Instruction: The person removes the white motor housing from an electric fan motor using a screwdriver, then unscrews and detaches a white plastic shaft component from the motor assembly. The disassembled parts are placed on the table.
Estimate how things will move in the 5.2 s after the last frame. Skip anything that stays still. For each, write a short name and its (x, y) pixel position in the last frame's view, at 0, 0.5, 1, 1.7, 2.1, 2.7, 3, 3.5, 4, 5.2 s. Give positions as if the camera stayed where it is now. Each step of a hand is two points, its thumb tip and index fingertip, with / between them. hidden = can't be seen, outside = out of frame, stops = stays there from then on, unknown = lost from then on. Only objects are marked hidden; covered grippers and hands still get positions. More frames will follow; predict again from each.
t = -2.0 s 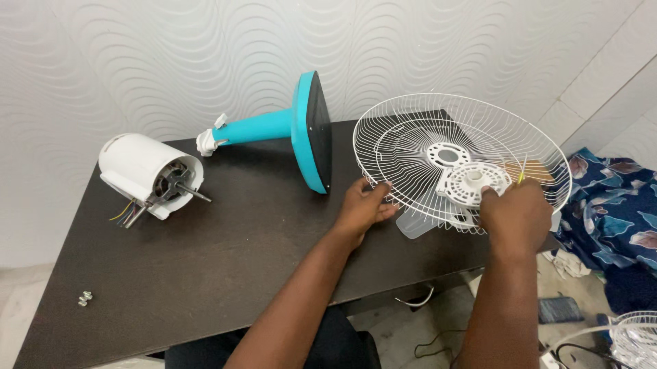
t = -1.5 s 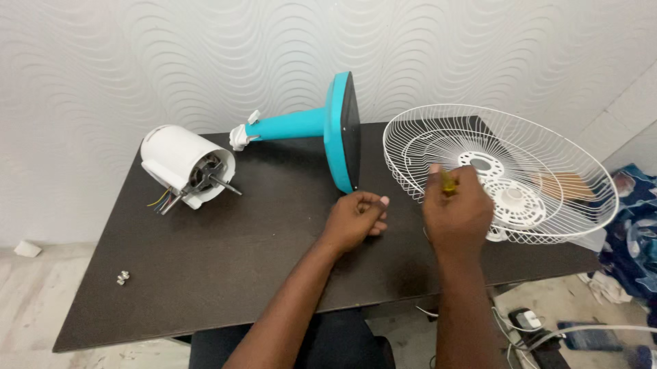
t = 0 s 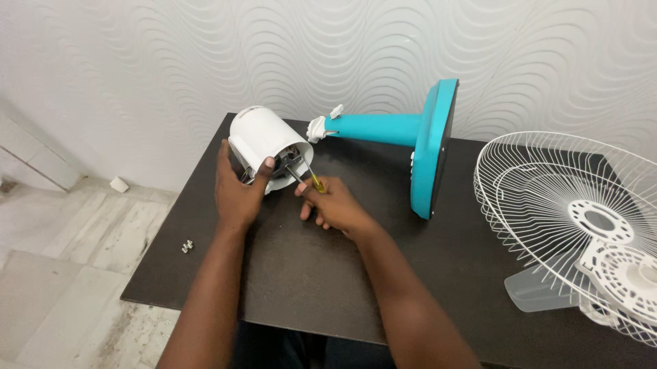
white plastic motor housing: (266, 142) (274, 140) (274, 149) (280, 160) (284, 161) (279, 168) (273, 167) (274, 164) (276, 164) (273, 183)
gray metal fan motor: (286, 162) (288, 166) (291, 178) (313, 173) (314, 170) (303, 178) (297, 181) (300, 180) (309, 178) (305, 189)
yellow-handled screwdriver: (316, 181) (321, 181) (333, 184) (351, 169) (351, 173) (337, 180) (327, 181) (329, 181) (336, 175) (322, 184)
left hand: (272, 160)/(223, 141) (271, 160)/(231, 146) (243, 156)/(247, 169) (276, 170)/(226, 141) (281, 189)/(245, 156) (285, 200)/(233, 143) (277, 191)/(225, 141) (290, 196)/(227, 150) (257, 169)/(215, 148) (240, 162)/(240, 162)
right hand: (299, 189)/(299, 196) (304, 192)/(306, 200) (315, 201)/(320, 208) (332, 163)/(325, 177) (332, 164)/(323, 169) (315, 171)/(311, 186) (306, 178)/(302, 179) (310, 178)/(305, 173) (321, 175)/(313, 166) (286, 207)/(303, 190)

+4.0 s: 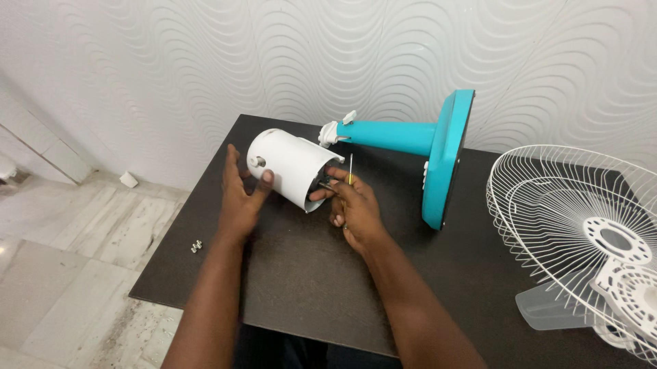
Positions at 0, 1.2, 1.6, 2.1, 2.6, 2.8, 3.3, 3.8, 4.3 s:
white plastic motor housing: (291, 167) (287, 186) (294, 186) (299, 184) (299, 178) (297, 177) (287, 172) (284, 173) (257, 162)
gray metal fan motor: (322, 182) (318, 193) (326, 195) (325, 199) (329, 190) (328, 189) (329, 184) (328, 183) (321, 176)
yellow-handled screwdriver: (350, 180) (336, 189) (345, 187) (355, 184) (362, 184) (358, 185) (362, 184) (361, 185) (369, 186)
left hand: (272, 171)/(230, 148) (255, 163)/(254, 163) (253, 166)/(258, 159) (248, 165)/(255, 160) (241, 158)/(267, 164) (239, 157)/(279, 161) (240, 158)/(260, 157) (254, 158)/(251, 153) (228, 153)/(216, 153)
right hand: (335, 180)/(327, 170) (299, 211)/(316, 194) (314, 200)/(326, 194) (336, 183)/(332, 192) (341, 179)/(333, 170) (337, 179)/(328, 172) (340, 178)/(332, 168) (340, 175)/(334, 162) (349, 176)/(345, 163)

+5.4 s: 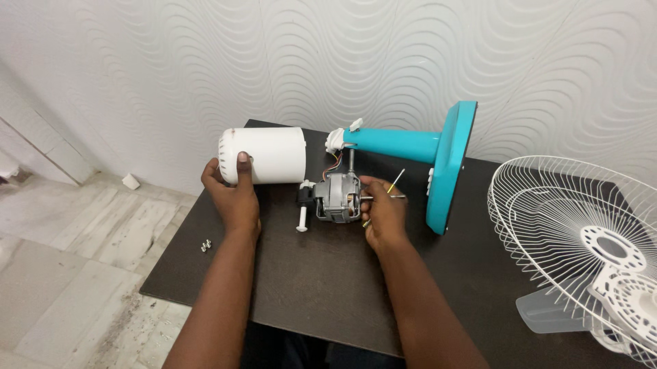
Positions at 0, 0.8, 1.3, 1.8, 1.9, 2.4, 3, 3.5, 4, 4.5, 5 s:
white plastic motor housing: (263, 156) (255, 153) (254, 154) (256, 152) (257, 153) (258, 152) (252, 148) (288, 147) (307, 168) (332, 182) (356, 188)
yellow-handled screwdriver: (388, 192) (362, 218) (362, 223) (370, 231) (369, 230) (367, 227) (372, 227) (386, 230) stops
left hand: (243, 153)/(216, 159) (238, 152)/(210, 159) (237, 153)/(208, 162) (238, 153)/(211, 159) (238, 153)/(211, 159) (239, 153)/(211, 159) (230, 158)/(206, 158) (264, 176)/(237, 148) (269, 197)/(252, 155) (289, 199)/(283, 152) (306, 201)/(305, 158)
right hand: (369, 185)/(362, 180) (360, 184)/(354, 192) (362, 194)/(364, 199) (363, 203)/(367, 202) (362, 201)/(367, 201) (364, 198)/(368, 200) (369, 199)/(372, 206) (390, 186)/(384, 172) (367, 205)/(367, 165) (356, 193)/(369, 170) (399, 205)/(397, 196)

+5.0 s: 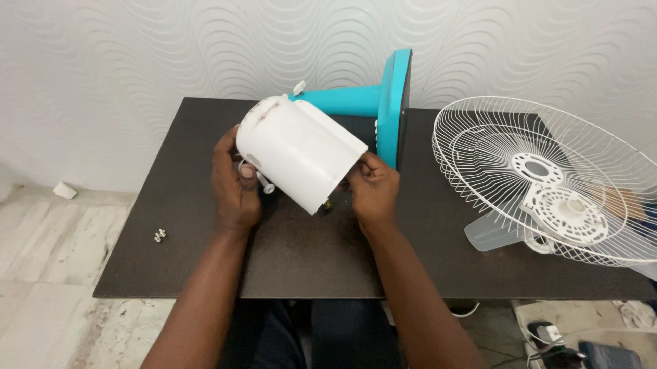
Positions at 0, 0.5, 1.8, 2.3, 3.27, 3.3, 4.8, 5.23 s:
white plastic motor housing: (300, 152) (354, 151) (455, 124) (463, 114) (481, 153) stops
gray metal fan motor: (261, 176) (261, 176) (261, 176) (261, 176) (261, 176) (261, 176) (279, 162) (266, 157)
yellow-handled screwdriver: (326, 203) (326, 203) (326, 203) (326, 203) (326, 203) (326, 203) (310, 174) (309, 170)
left hand: (248, 167)/(243, 129) (313, 180)/(296, 145) (395, 190)/(388, 159) (393, 187)/(386, 158) (407, 196)/(407, 172) (410, 200)/(412, 176) (254, 142)/(253, 146) (231, 131)/(233, 145)
right hand: (346, 163)/(343, 156) (392, 174)/(400, 163) (466, 168)/(459, 163) (455, 167)/(444, 156) (481, 168)/(467, 158) (482, 168)/(468, 161) (308, 184)/(322, 180) (307, 181)/(323, 185)

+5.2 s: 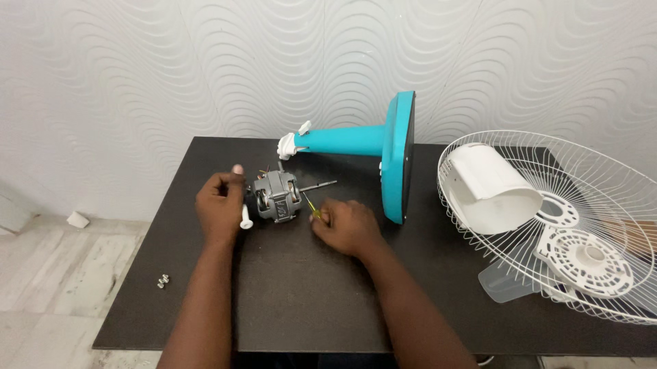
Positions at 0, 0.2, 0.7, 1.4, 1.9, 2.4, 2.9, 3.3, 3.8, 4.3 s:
gray metal fan motor: (273, 196) (269, 193) (268, 194) (277, 198) (270, 192) (265, 190) (266, 188) (258, 178) stops
yellow-handled screwdriver: (315, 211) (319, 213) (320, 214) (321, 197) (325, 190) (312, 195) (296, 202) (301, 213) (284, 220) (275, 219)
left hand: (239, 171)/(241, 184) (203, 166)/(223, 174) (227, 171)/(237, 166) (260, 188)/(253, 186) (255, 182)/(239, 192) (243, 177)/(239, 172) (255, 185)/(248, 175) (237, 179)/(228, 177) (231, 179)/(228, 187) (237, 181)/(232, 191)
right hand: (313, 220)/(330, 223) (316, 224)/(332, 224) (325, 228)/(329, 221) (324, 208)/(328, 205) (329, 199)/(332, 199) (305, 204)/(303, 198) (300, 209)/(301, 213) (307, 218)/(310, 215) (290, 227)/(291, 221) (281, 227)/(280, 213)

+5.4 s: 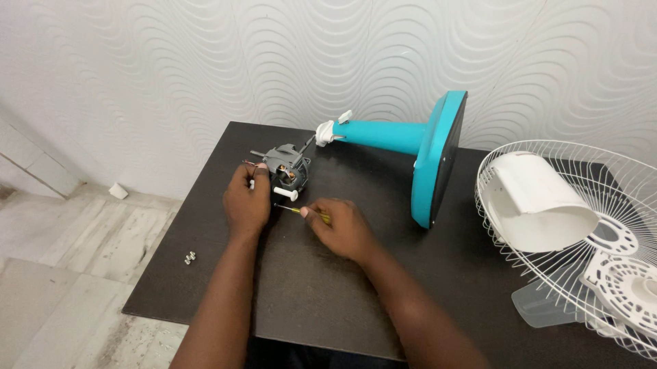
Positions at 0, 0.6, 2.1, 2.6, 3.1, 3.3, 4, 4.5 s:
right hand: (303, 211)/(310, 214) (295, 215)/(307, 211) (300, 211)/(310, 201) (300, 216)/(313, 211) (303, 216)/(309, 196) (306, 209)/(306, 201) (305, 214)/(314, 194) (310, 217)/(311, 201)

